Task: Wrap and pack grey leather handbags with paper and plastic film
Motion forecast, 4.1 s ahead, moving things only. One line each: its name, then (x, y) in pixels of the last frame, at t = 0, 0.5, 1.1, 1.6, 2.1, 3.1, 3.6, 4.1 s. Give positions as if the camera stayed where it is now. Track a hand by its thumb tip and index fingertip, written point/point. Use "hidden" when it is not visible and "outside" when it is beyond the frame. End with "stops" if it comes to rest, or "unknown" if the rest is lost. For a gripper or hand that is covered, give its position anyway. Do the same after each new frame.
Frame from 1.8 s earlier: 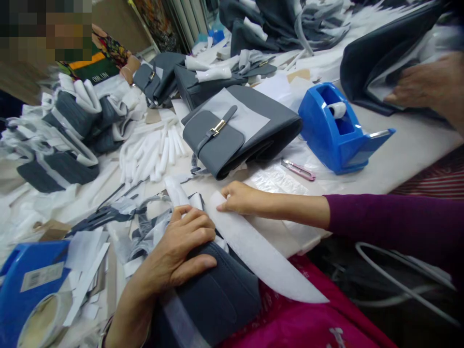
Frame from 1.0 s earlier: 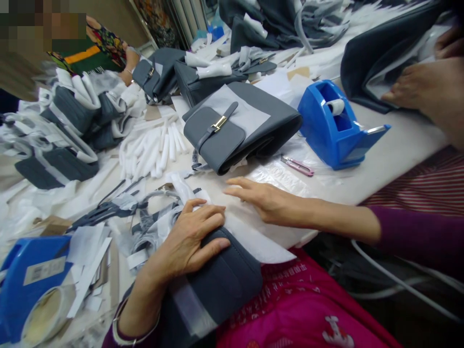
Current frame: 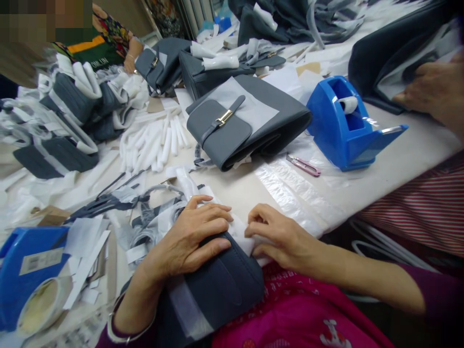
grey handbag with white band and coiled straps: (207, 276) (202, 280) (170, 306) (214, 289) (175, 324) (193, 228) stops
white foam sheet: hidden hidden (183, 109) (183, 109) (183, 109) (183, 109) (168, 107) (151, 105)
left hand: (228, 243)/(231, 239) (233, 226)/(230, 230) (184, 245)/(156, 219) (171, 309)/(136, 282) (168, 343)/(138, 318) (88, 298)/(110, 281) unknown
right hand: (254, 244)/(247, 242) (249, 250)/(244, 258) (211, 252)/(217, 207) (245, 247)/(246, 203) (114, 330)/(145, 309) (152, 301)/(166, 280) unknown

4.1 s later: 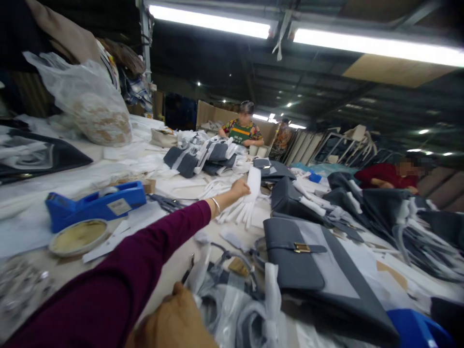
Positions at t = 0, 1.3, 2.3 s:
grey handbag with white band and coiled straps: (225, 319) outside outside
white foam sheet: (253, 184) outside (186, 318)
left hand: (243, 192)/(242, 189) outside/(156, 321) outside
right hand: outside/(146, 336) (129, 339)/outside (122, 338)/(127, 347)

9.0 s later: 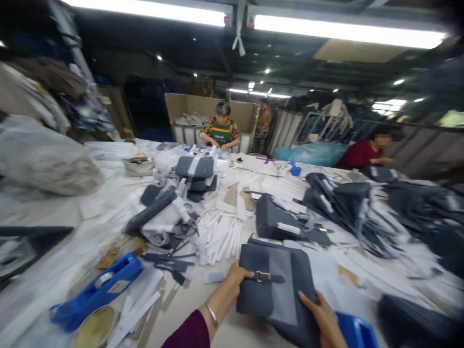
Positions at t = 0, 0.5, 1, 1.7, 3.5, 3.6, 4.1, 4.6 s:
grey buckled handbag with wide paper sheet: (277, 288) (186, 213) (166, 219) (166, 214) (161, 212) stops
right hand: (299, 293)/(303, 289) (207, 219)/(212, 209) (177, 217)/(169, 214) (200, 278)/(189, 271) outside outside (293, 336)/(292, 329) (293, 295)/(290, 283)

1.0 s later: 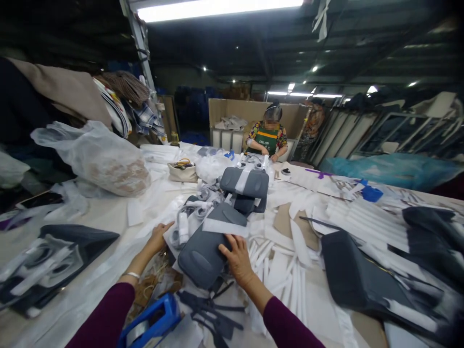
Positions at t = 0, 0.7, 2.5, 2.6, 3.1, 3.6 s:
right hand: (227, 250)/(218, 245) outside unknown

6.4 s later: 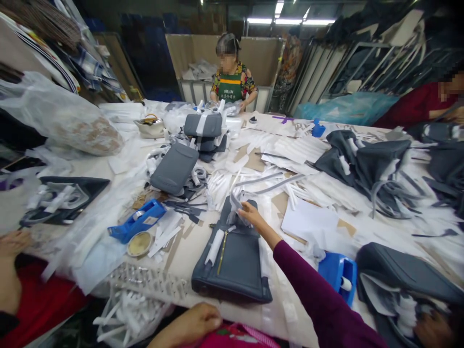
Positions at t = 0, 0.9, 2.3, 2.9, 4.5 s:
left hand: (223, 317)/(224, 323) (236, 191)/(235, 188) (220, 194)/(218, 190) (217, 252)/(215, 239) (212, 252)/(217, 248)
right hand: (239, 210)/(240, 207) (278, 192)/(278, 194) (268, 208)/(270, 209) (253, 260)/(260, 252) (225, 245)/(220, 245)

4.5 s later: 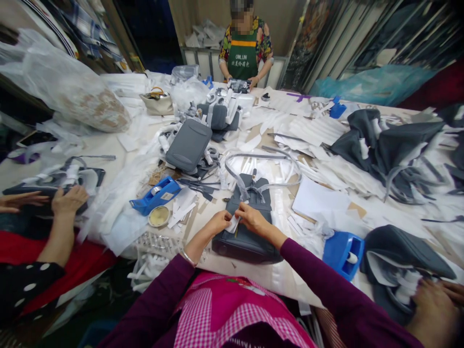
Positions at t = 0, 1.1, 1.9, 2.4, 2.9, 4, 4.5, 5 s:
right hand: (241, 219)/(236, 219) (234, 217)/(234, 218) (230, 220)/(230, 222) (236, 204)/(234, 206) (238, 220)/(233, 215) (368, 276)/(365, 270) unknown

